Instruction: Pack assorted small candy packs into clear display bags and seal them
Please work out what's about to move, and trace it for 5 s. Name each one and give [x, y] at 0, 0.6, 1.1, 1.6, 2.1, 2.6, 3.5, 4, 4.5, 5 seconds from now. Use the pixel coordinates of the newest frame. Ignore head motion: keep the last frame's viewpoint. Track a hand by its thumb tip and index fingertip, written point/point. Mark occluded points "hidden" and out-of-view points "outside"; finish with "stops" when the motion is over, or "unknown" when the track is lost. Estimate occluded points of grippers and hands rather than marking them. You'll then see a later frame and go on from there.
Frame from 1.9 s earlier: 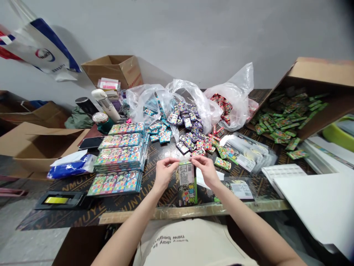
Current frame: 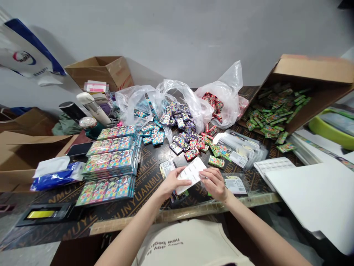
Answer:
clear display bag with green and black printed card: [170, 174] [170, 174] [170, 174] [170, 174] [170, 174] [170, 174] [170, 174] [170, 174] [173, 181] [180, 183]
white sticker sheet: [191, 174] [187, 165] [186, 164] [186, 170] [189, 185] [186, 187] [186, 183] [207, 178] [199, 183] [199, 183]
clear display bag with green and black printed card: [231, 185] [231, 185] [231, 185] [231, 185] [231, 185] [231, 185] [227, 185] [225, 185] [223, 185] [221, 186]
left hand: [192, 182]/[190, 169] [183, 173]/[176, 160] [178, 169]/[176, 160] [180, 173]/[179, 168] [180, 173]/[179, 177] [180, 178]/[178, 182] [179, 174]/[176, 177] [196, 168]/[193, 171] [170, 163]/[169, 159] [176, 164]/[176, 164]
right hand: [202, 181]/[199, 183] [200, 167]/[199, 160] [197, 170]/[199, 154] [197, 172]/[195, 166] [200, 170]/[200, 176] [199, 174]/[196, 174] [213, 171]/[208, 161] unknown

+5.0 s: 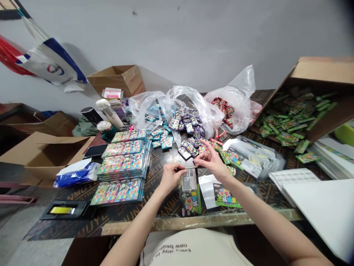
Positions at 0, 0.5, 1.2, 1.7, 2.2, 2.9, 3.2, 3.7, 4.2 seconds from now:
clear display bag with green and black printed card: [190, 191] [188, 194] [180, 163] [184, 199] [186, 198] [185, 199] [186, 198] [118, 192] [113, 190]
left hand: [186, 170]/[185, 170] [188, 173]/[186, 173] [163, 167]/[160, 163] [184, 176]/[185, 173] [187, 180]/[191, 179] [188, 180]/[185, 182] [189, 182]/[186, 176] [129, 208]/[132, 195] [128, 202]/[135, 190]
right hand: [196, 160]/[200, 141] [185, 167]/[189, 146] [201, 166]/[209, 154] [187, 176]/[191, 152] [199, 169]/[196, 160] [184, 173]/[188, 175] [187, 170]/[190, 167] [221, 156]/[223, 149] [240, 158]/[250, 156]

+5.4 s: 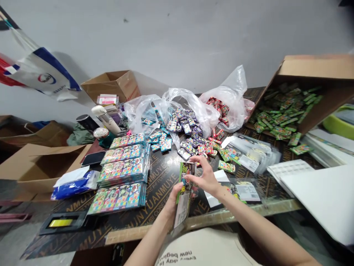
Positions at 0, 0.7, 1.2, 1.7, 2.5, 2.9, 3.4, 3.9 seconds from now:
clear display bag with green and black printed card: [184, 192] [184, 204] [186, 195] [188, 179] [189, 194] [192, 196] [194, 197] [171, 185]
left hand: [181, 182]/[191, 179] [186, 188]/[189, 183] [180, 179]/[178, 190] [186, 189]/[186, 178] [185, 179]/[185, 175] [188, 181]/[187, 179] [187, 190]/[192, 184] [154, 183]/[153, 179]
right hand: [188, 176]/[191, 161] [186, 184]/[183, 167] [185, 177]/[184, 174] [191, 179]/[187, 173] [196, 175]/[192, 171] [194, 178]/[191, 178] [202, 186]/[195, 179] [181, 183]/[181, 178]

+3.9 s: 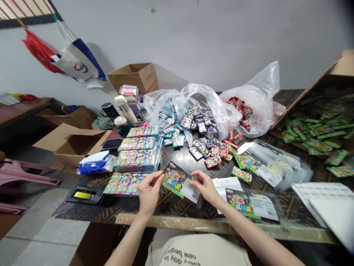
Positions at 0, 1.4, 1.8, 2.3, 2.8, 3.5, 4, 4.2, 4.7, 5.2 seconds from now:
clear display bag with green and black printed card: [181, 183] [184, 187] [186, 189] [184, 185] [185, 190] [185, 189] [185, 185] [185, 186] [180, 192] [180, 192]
small blue candy pack: [177, 140] [210, 174] [207, 186] hidden hidden hidden hidden hidden hidden hidden
small purple candy pack: hidden [205, 150] [205, 150] [206, 152] [194, 175] [209, 178] [203, 181] hidden hidden hidden
small red candy pack: [213, 162] [213, 162] [213, 162] [213, 162] [213, 162] [213, 162] [213, 162] [214, 161] [199, 177] [205, 178]
left hand: [164, 178]/[164, 173] [195, 200]/[192, 171] [192, 199]/[191, 170] [190, 196]/[189, 169] [190, 176]/[190, 170] [193, 204]/[192, 174] [191, 196]/[188, 168] [192, 197]/[188, 168] [202, 185]/[199, 172] [200, 184]/[199, 175]
right hand: [191, 182]/[191, 177] [208, 185]/[207, 164] [207, 201]/[203, 172] [205, 165]/[205, 152] [200, 173]/[188, 161] [210, 189]/[209, 168] [207, 193]/[211, 166] [209, 177]/[212, 160] [202, 186]/[194, 168] [207, 190]/[207, 167]

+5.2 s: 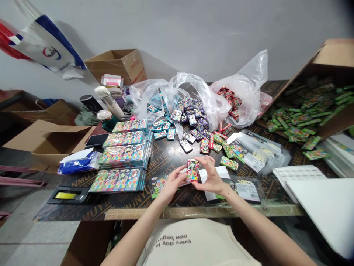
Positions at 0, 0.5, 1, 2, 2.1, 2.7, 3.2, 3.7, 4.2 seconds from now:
clear display bag with green and black printed card: [168, 185] [176, 181] [173, 178] [167, 184] [167, 184] [167, 184] [168, 178] [174, 175] [188, 184]
small red candy pack: [193, 170] [196, 179] hidden hidden hidden hidden hidden hidden hidden
small green candy pack: [229, 163] [229, 163] [229, 161] [196, 178] [195, 187] [188, 176] [193, 180] [192, 169] hidden
left hand: [187, 176]/[188, 167] [182, 192]/[181, 164] [180, 186]/[180, 163] [189, 173]/[190, 176] [187, 176]/[190, 174] [189, 177]/[187, 171] [175, 188]/[173, 162] [181, 186]/[175, 159] [177, 165]/[182, 167]
right hand: [195, 181]/[195, 159] [198, 192]/[196, 164] [226, 165]/[228, 152] [197, 190]/[194, 167] [200, 200]/[192, 172] [191, 186]/[191, 164] [196, 188]/[196, 165] [194, 179]/[197, 156] [194, 159]/[196, 154]

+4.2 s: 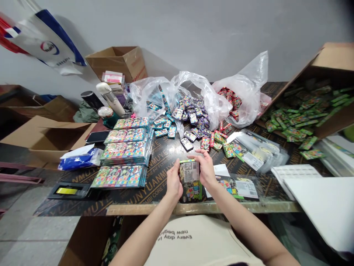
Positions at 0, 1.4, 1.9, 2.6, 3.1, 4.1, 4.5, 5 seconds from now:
white sticker sheet: [218, 174] [209, 181] stops
clear display bag with green and black printed card: [191, 180] [193, 181] [195, 182] [195, 183] [184, 176] [182, 182] [178, 183] [174, 186]
left hand: [179, 161]/[184, 164] [187, 164]/[195, 162] [189, 165]/[196, 164] [194, 166]/[190, 169] [180, 163]/[179, 155] [183, 165]/[186, 160] [180, 167]/[182, 165] [174, 170]/[174, 170]
right hand: [195, 156]/[197, 151] [207, 165]/[207, 164] [210, 163]/[211, 165] [192, 161]/[197, 162] [202, 158]/[202, 156] [202, 161]/[202, 157] [189, 167]/[188, 159] [179, 156]/[183, 158]

